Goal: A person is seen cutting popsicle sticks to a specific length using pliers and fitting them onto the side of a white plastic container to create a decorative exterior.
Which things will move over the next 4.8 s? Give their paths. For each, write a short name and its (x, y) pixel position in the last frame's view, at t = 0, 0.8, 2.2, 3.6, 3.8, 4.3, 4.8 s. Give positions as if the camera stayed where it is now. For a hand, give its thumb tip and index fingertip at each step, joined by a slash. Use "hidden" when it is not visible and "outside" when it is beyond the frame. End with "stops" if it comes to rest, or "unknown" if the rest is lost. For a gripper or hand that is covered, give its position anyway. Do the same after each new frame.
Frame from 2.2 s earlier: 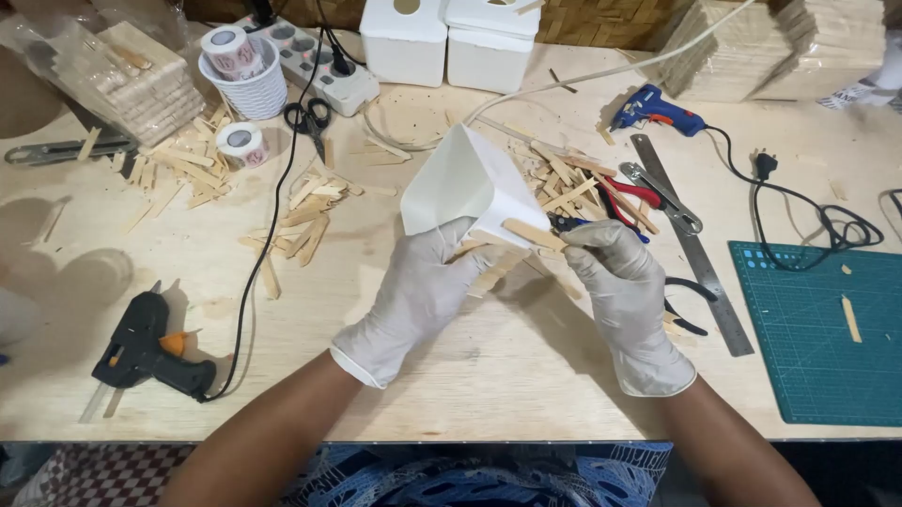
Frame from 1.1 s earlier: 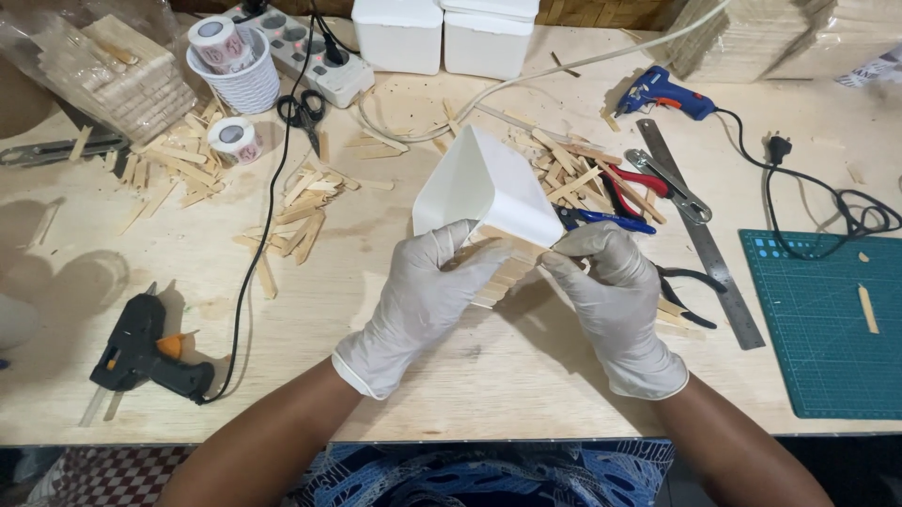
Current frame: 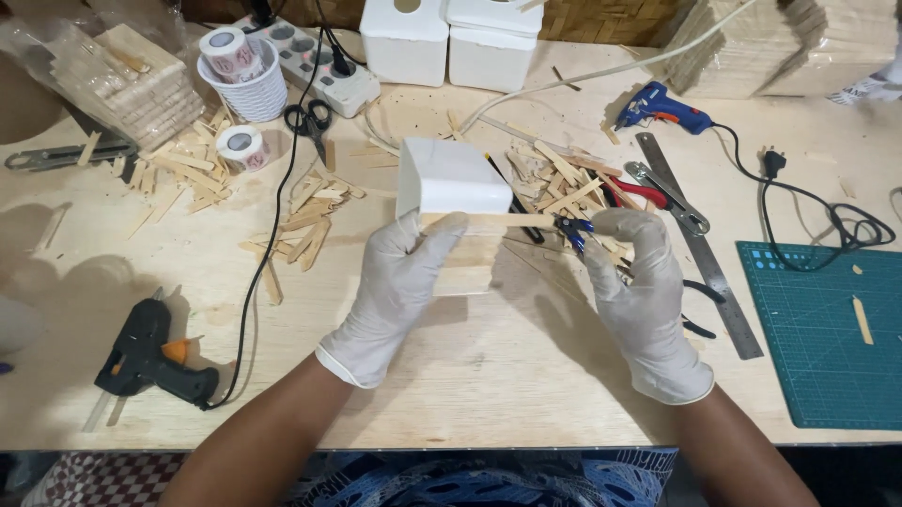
white plastic container partly clad with sticks: (454, 208) (408, 204) (435, 215) (448, 224) (447, 225) (455, 231) (419, 206)
wooden popsicle stick: (490, 220) (435, 198) (461, 209) (475, 212) (472, 214) (491, 233) (517, 222)
blue-handled cutting pliers: (581, 232) (581, 232) (496, 245) (514, 255) (519, 257) (545, 271) (559, 253)
left hand: (464, 210)/(467, 221) (407, 205)/(407, 181) (417, 216)/(427, 209) (446, 207)/(451, 194) (436, 224)/(442, 198) (476, 228)/(467, 210) (462, 233)/(455, 206)
right hand: (581, 240)/(600, 220) (583, 278)/(620, 236) (516, 255)/(504, 256) (531, 264)/(508, 278) (554, 278)/(538, 235) (517, 289)/(519, 267) (524, 269)/(540, 239)

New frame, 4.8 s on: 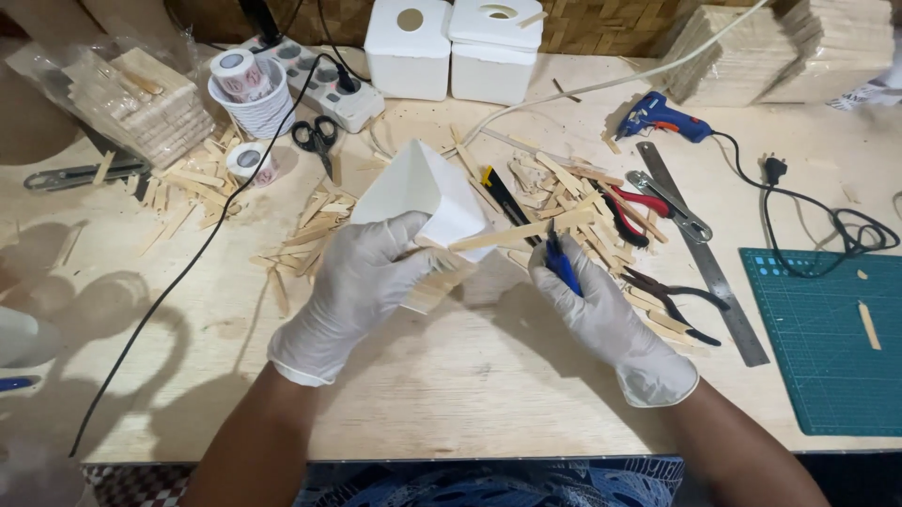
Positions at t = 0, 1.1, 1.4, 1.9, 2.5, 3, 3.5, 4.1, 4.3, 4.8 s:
white plastic container partly clad with sticks: (423, 218) (409, 199) stops
wooden popsicle stick: (519, 232) (511, 244) (486, 226) (487, 227) (485, 226) (488, 230) (493, 234) (494, 240) stops
blue-handled cutting pliers: (560, 262) (549, 262) (538, 275) (530, 263) (530, 277) (531, 281) (529, 278) (536, 289) (537, 291) (524, 275)
left hand: (464, 245)/(458, 218) (501, 267)/(512, 274) (473, 250)/(486, 254) (476, 241)/(490, 246) (475, 237)/(489, 236) (476, 248)/(491, 249) (474, 263)/(488, 262) (480, 265)/(496, 270) (480, 271)/(493, 276) (480, 269)/(490, 265)
right hand: (527, 278)/(542, 248) (521, 275)/(522, 251) (511, 291)/(532, 266) (517, 264)/(518, 278) (523, 285)/(523, 280) (521, 291)/(533, 284) (512, 278)/(511, 263) (526, 296)/(528, 288) (527, 295)/(531, 285) (518, 277)/(503, 261)

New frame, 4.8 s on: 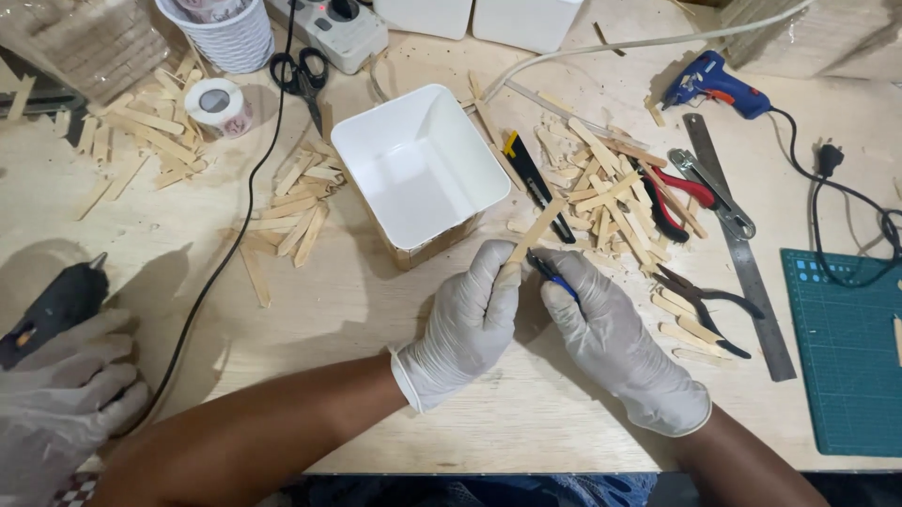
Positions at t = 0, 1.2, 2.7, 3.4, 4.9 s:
wooden popsicle stick: (530, 238) (525, 235) (525, 239) (528, 241) (512, 224)
left hand: (507, 271)/(518, 266) (501, 273)/(516, 279) (507, 270)/(524, 280) (506, 269)/(519, 284) (494, 259)/(512, 264)
right hand: (549, 282)/(530, 257) (539, 287)/(560, 275) (540, 295)/(553, 263) (541, 292)/(527, 280) (533, 295)/(555, 265)

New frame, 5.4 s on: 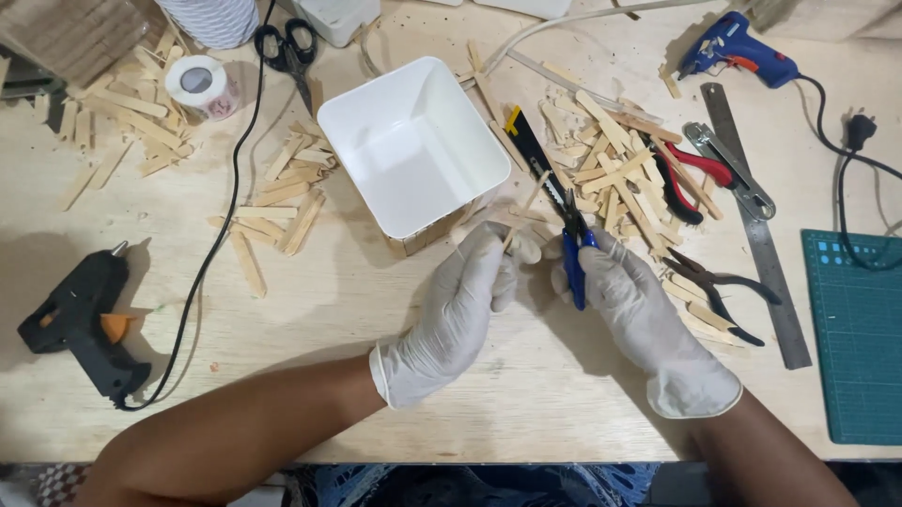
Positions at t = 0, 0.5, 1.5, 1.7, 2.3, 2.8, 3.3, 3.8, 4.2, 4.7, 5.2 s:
wooden popsicle stick: (523, 214) (558, 240) (515, 220) (514, 219) (513, 219) (517, 223) (517, 225) (517, 230) (520, 237) (513, 232) (517, 254)
blue-handled cutting pliers: (575, 253) (636, 239) (556, 276) (549, 274) (554, 280) (556, 283) (555, 282) (555, 283) (559, 289) (549, 283) (549, 268)
left hand: (498, 236)/(522, 264) (528, 266)/(538, 275) (502, 247)/(511, 269) (503, 246)/(511, 268) (501, 250)/(508, 266) (503, 253)/(509, 272) (506, 256)/(509, 277) (503, 262)/(511, 277) (508, 269)/(515, 288) (497, 261)/(508, 275) (563, 300)/(539, 252)
right hand: (575, 248)/(565, 237) (605, 241)/(593, 242) (543, 286)/(538, 281) (544, 280)/(537, 281) (542, 287)/(551, 251) (538, 294)/(539, 269) (538, 292)/(528, 263) (541, 291)/(534, 264) (536, 294)/(541, 274) (529, 286)/(533, 262) (559, 306)/(549, 253)

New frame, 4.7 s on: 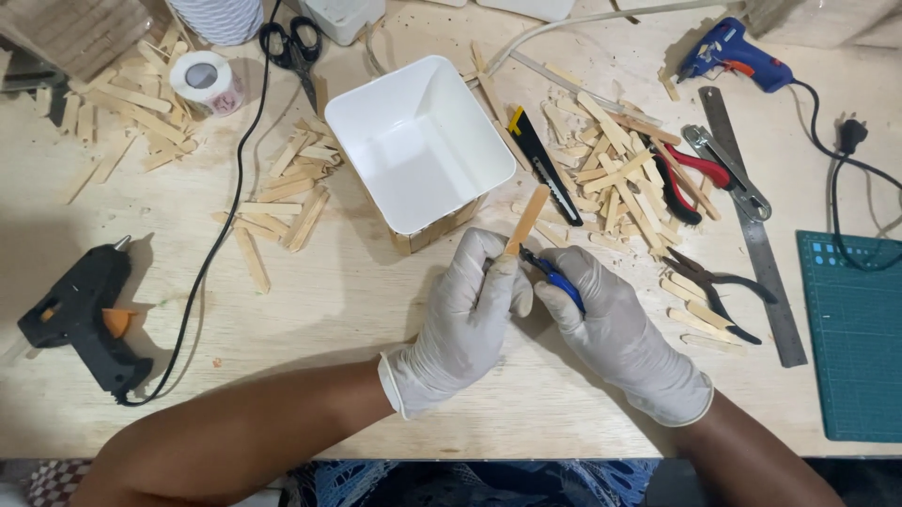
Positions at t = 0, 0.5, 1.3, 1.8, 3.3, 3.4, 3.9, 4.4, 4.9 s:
wooden popsicle stick: (523, 227) (528, 247) (522, 250) (533, 234) (525, 202) (543, 218) (585, 265) (538, 224) (527, 209)
blue-handled cutting pliers: (555, 279) (557, 263) (549, 266) (561, 255) (564, 276) (583, 270) (632, 259) (591, 273) (566, 277)
left hand: (506, 255)/(517, 269) (574, 293)/(549, 246) (585, 280)/(565, 270) (588, 270)/(568, 261) (505, 239)/(528, 262) (522, 255)/(533, 280) (556, 293)/(559, 320) (514, 262)/(528, 289) (501, 248)/(513, 255)
right hand: (536, 281)/(539, 258) (569, 300)/(555, 249) (571, 263)/(560, 255) (595, 256)/(569, 247) (543, 287)/(550, 275) (541, 284)/(566, 257) (563, 269)/(581, 272) (574, 255)/(543, 269) (588, 297)/(555, 298)

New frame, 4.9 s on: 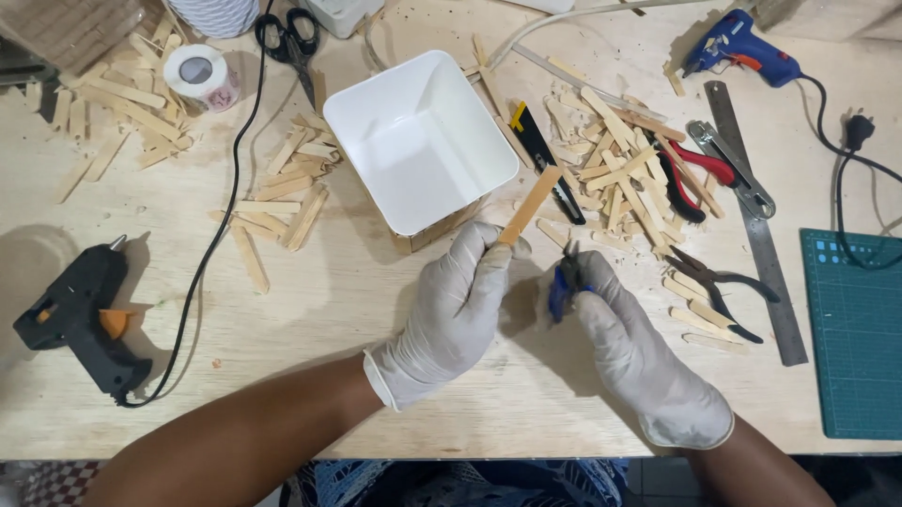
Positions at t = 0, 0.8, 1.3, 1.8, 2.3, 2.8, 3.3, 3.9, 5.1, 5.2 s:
wooden popsicle stick: (526, 211) (527, 215) (515, 216) (518, 219) (518, 223) (524, 226) (532, 227) (536, 239) (524, 218) (528, 217)
left hand: (500, 251)/(511, 257) (500, 253)/(506, 268) (495, 254)/(505, 271) (498, 258)/(507, 274) (502, 264)/(510, 282) (506, 265)/(508, 286) (504, 263)/(517, 273) (512, 276)/(524, 278) (498, 254)/(508, 266) (498, 256)/(515, 269)
right hand: (587, 302)/(554, 301) (549, 307)/(540, 247) (553, 300)/(538, 245) (554, 297)/(536, 247) (561, 299)/(545, 254) (561, 301)/(548, 257) (555, 297)/(542, 266) (555, 295)/(552, 287) (545, 297)/(537, 290) (545, 294)/(538, 290)

